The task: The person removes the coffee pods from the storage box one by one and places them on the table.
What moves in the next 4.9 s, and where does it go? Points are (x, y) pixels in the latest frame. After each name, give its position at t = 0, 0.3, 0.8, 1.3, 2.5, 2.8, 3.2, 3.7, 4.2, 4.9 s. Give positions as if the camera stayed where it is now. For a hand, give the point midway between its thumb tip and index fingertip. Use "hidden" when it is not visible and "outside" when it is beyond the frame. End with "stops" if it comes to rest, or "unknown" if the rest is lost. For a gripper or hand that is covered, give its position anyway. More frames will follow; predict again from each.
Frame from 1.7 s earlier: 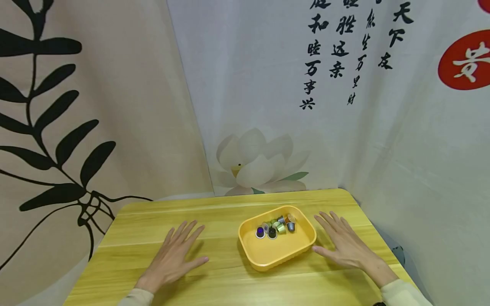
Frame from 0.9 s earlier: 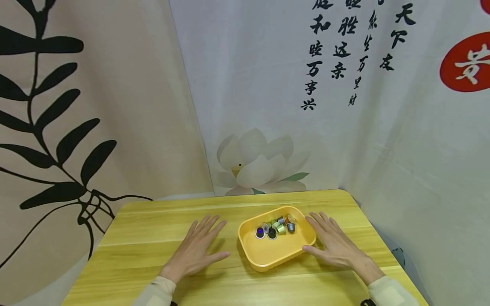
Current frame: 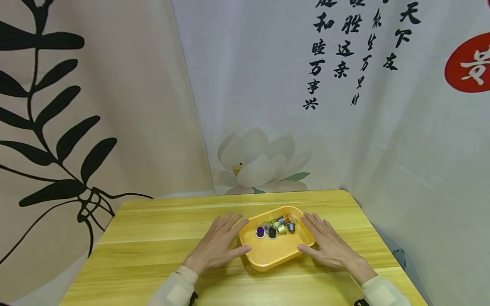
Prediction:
left hand: (245, 233) (249, 232) (258, 231) (267, 230) (272, 234) stops

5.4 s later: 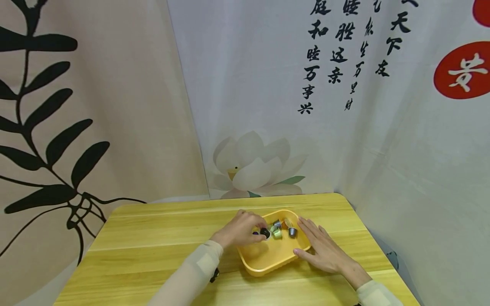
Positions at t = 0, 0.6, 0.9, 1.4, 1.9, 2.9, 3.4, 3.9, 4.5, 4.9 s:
black coffee pod: (265, 233) (254, 230) (247, 228) (240, 230) (232, 228) (214, 224) (210, 228) (207, 234) (209, 241) (209, 243)
left hand: (262, 234) (249, 230) (244, 229) (237, 231) (229, 230) (213, 223) (208, 229) (207, 234) (209, 243) (209, 245)

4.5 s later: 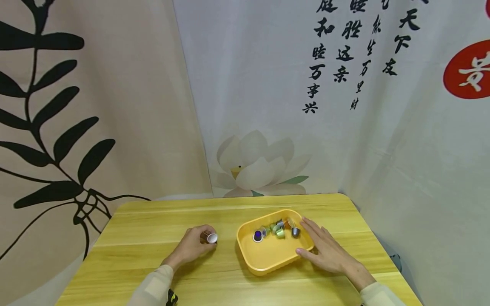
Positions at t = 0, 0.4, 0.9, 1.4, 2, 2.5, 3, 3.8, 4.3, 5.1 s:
left hand: (212, 241) (212, 243) (212, 243) (212, 244) (211, 244) (212, 243) (209, 238) (215, 229) (229, 225) (256, 229)

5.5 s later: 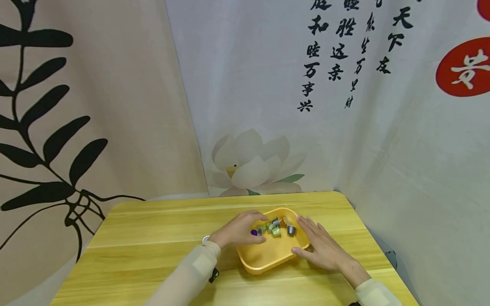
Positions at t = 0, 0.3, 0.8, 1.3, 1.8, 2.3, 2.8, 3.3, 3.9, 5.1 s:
light green coffee pod: (276, 232) (276, 232) (276, 232) (276, 232) (276, 232) (276, 232) (274, 233) (274, 234) (274, 233) (267, 224)
left hand: (263, 229) (268, 230) (272, 232) (275, 232) (275, 232) (275, 238) (275, 240) (274, 240) (276, 238) (265, 227)

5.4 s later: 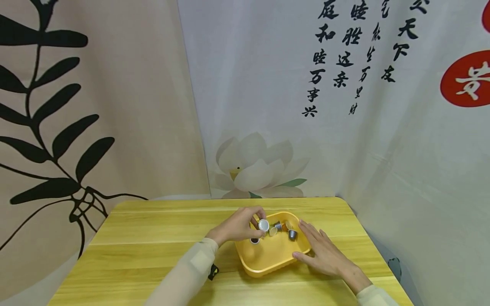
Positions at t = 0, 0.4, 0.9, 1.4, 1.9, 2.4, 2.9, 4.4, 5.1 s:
light green coffee pod: (263, 225) (252, 226) (237, 229) (221, 230) (208, 229) (199, 233) (194, 236) (195, 243) (195, 243)
left hand: (260, 228) (249, 228) (235, 231) (220, 232) (207, 232) (197, 235) (193, 238) (195, 244) (194, 244)

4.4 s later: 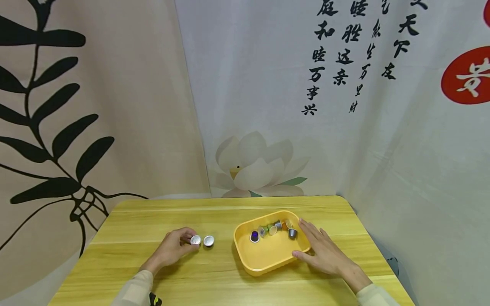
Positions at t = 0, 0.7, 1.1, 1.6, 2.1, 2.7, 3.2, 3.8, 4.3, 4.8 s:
left hand: (195, 242) (195, 243) (194, 240) (190, 233) (196, 226) (214, 220) (233, 218) (252, 222) (260, 228) (263, 231)

